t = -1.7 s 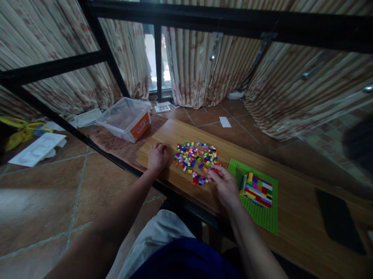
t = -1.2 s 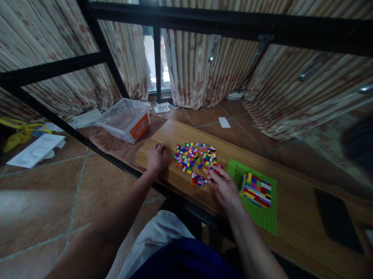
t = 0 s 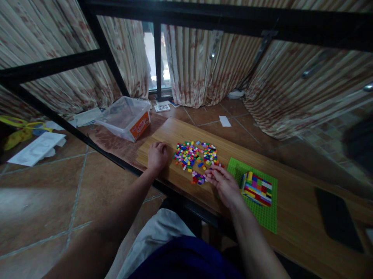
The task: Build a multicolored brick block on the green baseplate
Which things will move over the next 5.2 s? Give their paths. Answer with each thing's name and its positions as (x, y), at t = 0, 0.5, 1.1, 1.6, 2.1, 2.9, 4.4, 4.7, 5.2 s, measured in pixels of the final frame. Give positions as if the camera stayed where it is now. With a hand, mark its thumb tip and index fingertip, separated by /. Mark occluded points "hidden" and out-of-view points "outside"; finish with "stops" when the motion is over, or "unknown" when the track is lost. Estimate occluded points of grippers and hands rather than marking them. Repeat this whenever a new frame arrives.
small purple brick: (206, 172) (207, 171) (211, 167) (210, 163) (211, 168) (202, 163) (257, 171) (254, 171) (254, 172)
right hand: (212, 169)/(212, 167) (213, 170)/(212, 169) (213, 167)/(211, 167) (210, 161)/(209, 161) (213, 169)/(211, 166) (202, 164)/(204, 162) (260, 173)/(254, 171) (255, 172)/(249, 171) (254, 172)/(248, 171)

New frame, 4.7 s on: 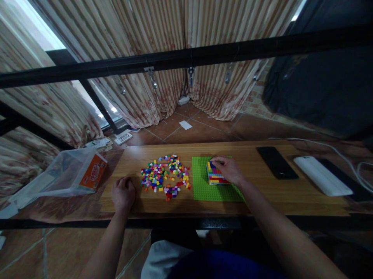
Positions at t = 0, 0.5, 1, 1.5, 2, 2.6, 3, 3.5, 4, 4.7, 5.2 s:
small magenta brick: hidden hidden hidden hidden hidden hidden (176, 194) (167, 194) (213, 169) stops
right hand: (212, 162)/(209, 163) (212, 162)/(210, 164) (213, 163)/(210, 164) (213, 164)/(211, 165) (204, 172)/(203, 171) (189, 189)/(186, 186) (177, 193)/(173, 193) (168, 200)/(166, 203) (214, 167)/(214, 168) stops

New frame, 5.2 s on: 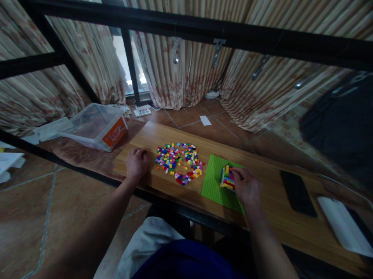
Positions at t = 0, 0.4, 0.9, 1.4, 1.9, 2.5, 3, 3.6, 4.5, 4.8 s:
right hand: (235, 169)/(230, 171) (234, 171)/(229, 170) (233, 172)/(227, 170) (237, 180)/(231, 176) (201, 192)/(194, 190) (188, 182)/(184, 179) (189, 180)/(185, 179) (168, 174)/(163, 175) (175, 173)/(176, 174) (176, 172)/(175, 173)

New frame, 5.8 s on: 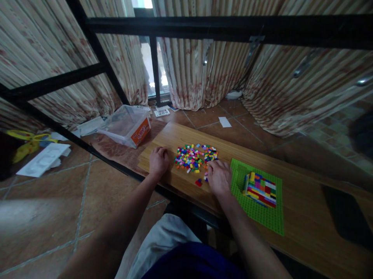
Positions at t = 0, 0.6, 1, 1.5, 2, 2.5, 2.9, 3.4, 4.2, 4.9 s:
small green brick: hidden hidden (204, 162) (207, 166) (207, 167) (206, 165) (204, 161) (257, 178) stops
right hand: (209, 165)/(205, 165) (201, 164)/(199, 164) (203, 165)/(199, 163) (205, 166)/(204, 163) (206, 167)/(204, 166) (203, 165)/(200, 163) (203, 161)/(199, 160) (251, 178)/(256, 177) (263, 179)/(257, 179) (259, 174)/(255, 179)

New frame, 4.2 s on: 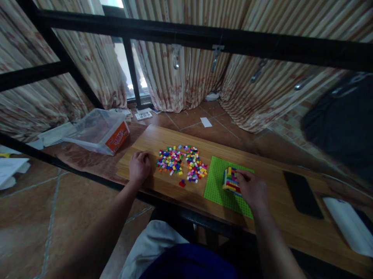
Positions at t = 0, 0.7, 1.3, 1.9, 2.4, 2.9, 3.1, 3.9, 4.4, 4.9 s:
small lime brick: hidden hidden hidden hidden hidden hidden hidden (184, 162) (197, 176) (249, 179)
right hand: (238, 173)/(234, 173) (234, 169)/(232, 174) (240, 169)/(244, 168) (233, 169)/(238, 166) (239, 171)/(238, 167) (190, 166)/(186, 165) (185, 160)/(180, 158) (185, 164)/(182, 164) (195, 177)/(194, 173) (248, 178)/(247, 178)

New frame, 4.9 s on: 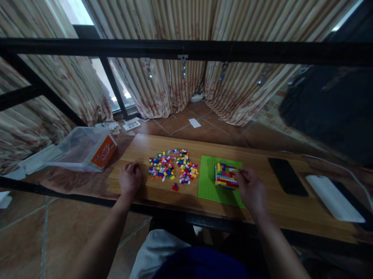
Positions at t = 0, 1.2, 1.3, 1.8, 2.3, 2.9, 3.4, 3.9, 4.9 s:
small lime brick: (237, 172) (227, 165) (227, 165) (227, 166) (227, 167) (226, 168) (226, 168) (226, 168) hidden
small red brick: (175, 187) (175, 187) (175, 187) (175, 187) (175, 187) (176, 189) (179, 183) (182, 177) (229, 167)
right hand: (235, 172)/(235, 171) (229, 167)/(225, 166) (228, 167)/(225, 167) (230, 167)/(228, 165) (224, 169)/(220, 167) (177, 191)/(173, 191) (177, 184)/(174, 186) (181, 176)/(179, 178) (230, 165)/(228, 169)

